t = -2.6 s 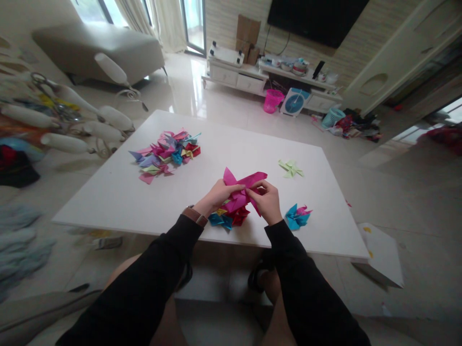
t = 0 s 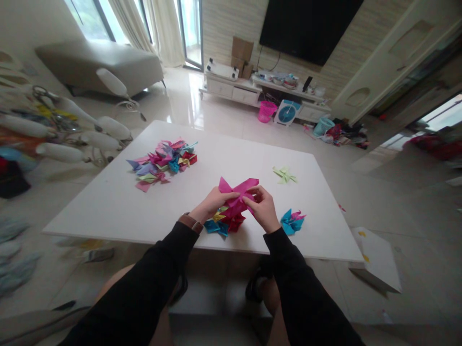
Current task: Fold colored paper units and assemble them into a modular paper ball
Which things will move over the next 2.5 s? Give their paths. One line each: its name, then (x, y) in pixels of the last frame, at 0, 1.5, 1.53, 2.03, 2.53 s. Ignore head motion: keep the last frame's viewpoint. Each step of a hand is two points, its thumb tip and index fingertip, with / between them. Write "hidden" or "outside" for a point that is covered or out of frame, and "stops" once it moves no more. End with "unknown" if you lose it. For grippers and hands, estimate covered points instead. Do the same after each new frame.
magenta paper pinwheel: (239, 194) (277, 186) (281, 186) (277, 175) (274, 168)
left hand: (242, 195)/(237, 195) (232, 188)/(230, 181) (231, 187)/(230, 181) (226, 184)/(228, 181) (222, 185)/(224, 183)
right hand: (243, 197)/(247, 193) (282, 188)/(285, 189) (286, 187)/(289, 189) unknown

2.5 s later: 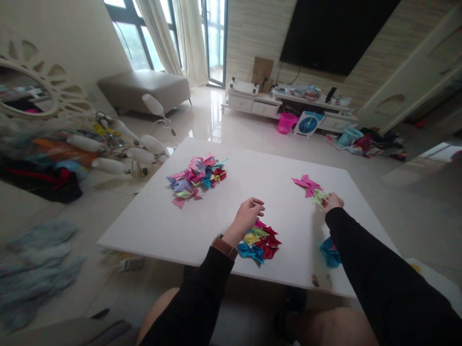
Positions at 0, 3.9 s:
left hand: (263, 208)/(264, 206) (164, 195)/(184, 198)
right hand: (328, 191)/(331, 192) (172, 198)/(173, 200)

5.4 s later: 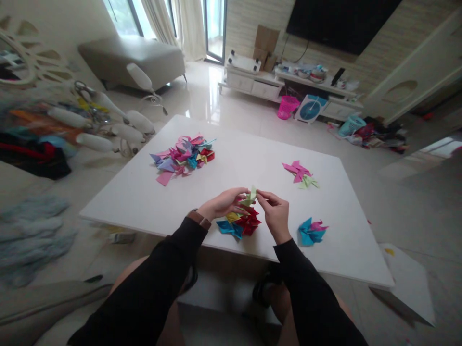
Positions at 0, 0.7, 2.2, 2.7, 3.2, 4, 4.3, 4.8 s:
small light green origami piece: (249, 198) (219, 200) (221, 214) (221, 214) (221, 214) (221, 214) (221, 214) hidden
small pink paper crane: (181, 170) (181, 170) (181, 170) (181, 170) (181, 170) (202, 179) (225, 191) (244, 206)
left hand: (250, 191)/(252, 196) (218, 202)/(215, 199) (182, 189)/(171, 185) unknown
right hand: (257, 195)/(256, 192) (264, 203)/(262, 201) (260, 200)/(258, 201) (259, 199)/(256, 201) (265, 200)/(262, 201) (258, 201)/(256, 202) (255, 201)/(252, 203) (251, 208)/(250, 207)

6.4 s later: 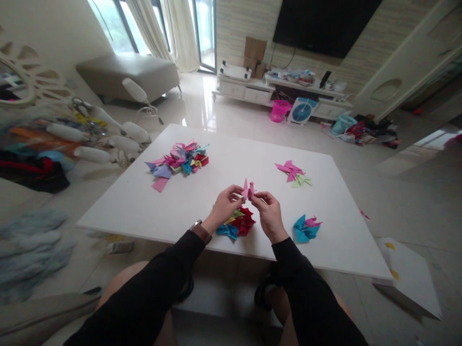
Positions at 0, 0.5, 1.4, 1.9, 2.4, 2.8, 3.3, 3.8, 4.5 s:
small pink paper crane: (248, 192) (247, 192) (250, 198) (251, 195) (249, 196) (248, 200) (253, 197) (308, 202) (331, 236)
left hand: (247, 199)/(245, 194) (249, 200)/(245, 194) (251, 208)/(247, 201) (246, 201)/(243, 194) (250, 202)/(246, 199) (251, 202)/(247, 201) stops
right hand: (251, 196)/(254, 197) (249, 199)/(252, 197) (261, 195)/(259, 194) (257, 195)/(259, 194) (254, 195)/(256, 196) (248, 199)/(252, 199) (256, 197)/(256, 199) (313, 202)/(313, 202) (335, 235)/(335, 236)

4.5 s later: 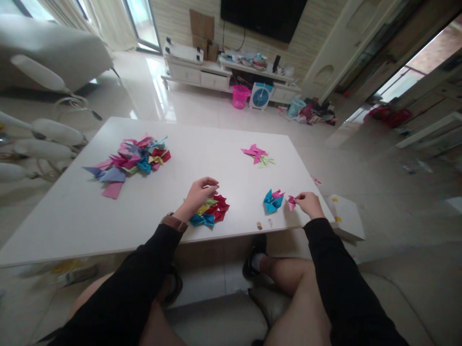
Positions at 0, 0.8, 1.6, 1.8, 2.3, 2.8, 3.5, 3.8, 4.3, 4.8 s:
left hand: (221, 187)/(218, 185) (220, 188)/(217, 186) (182, 192)/(184, 190) (191, 198)/(193, 197) (181, 200)/(183, 196) (185, 199)/(188, 193) (158, 203)/(159, 196) (156, 185)/(146, 172) (160, 178)/(154, 171) (146, 174)/(142, 163)
right hand: (295, 200)/(295, 201) (292, 201)/(293, 196) (225, 198)/(221, 195) (219, 195)/(216, 193) (222, 196)/(219, 195) (215, 198)/(213, 198) (233, 207)/(231, 206) (237, 205)/(233, 203) (234, 203)/(231, 202) (234, 207)/(231, 206)

